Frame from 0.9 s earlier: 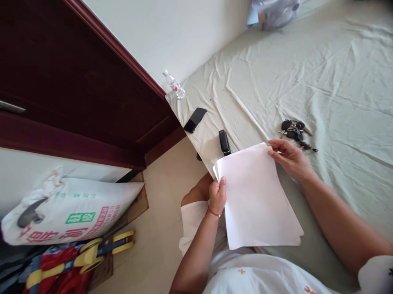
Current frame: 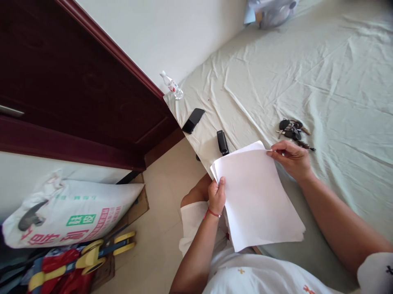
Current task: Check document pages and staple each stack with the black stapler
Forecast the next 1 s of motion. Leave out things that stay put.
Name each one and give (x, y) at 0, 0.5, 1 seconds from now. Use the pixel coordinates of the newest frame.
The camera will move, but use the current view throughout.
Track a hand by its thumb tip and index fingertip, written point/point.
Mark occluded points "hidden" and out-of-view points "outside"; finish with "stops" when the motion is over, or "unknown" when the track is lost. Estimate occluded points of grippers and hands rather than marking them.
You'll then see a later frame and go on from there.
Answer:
left hand: (223, 177)/(228, 180) (224, 180)/(226, 192) (225, 181)/(231, 187)
right hand: (267, 152)/(270, 153) (268, 151)/(271, 152) (268, 148)/(269, 142)

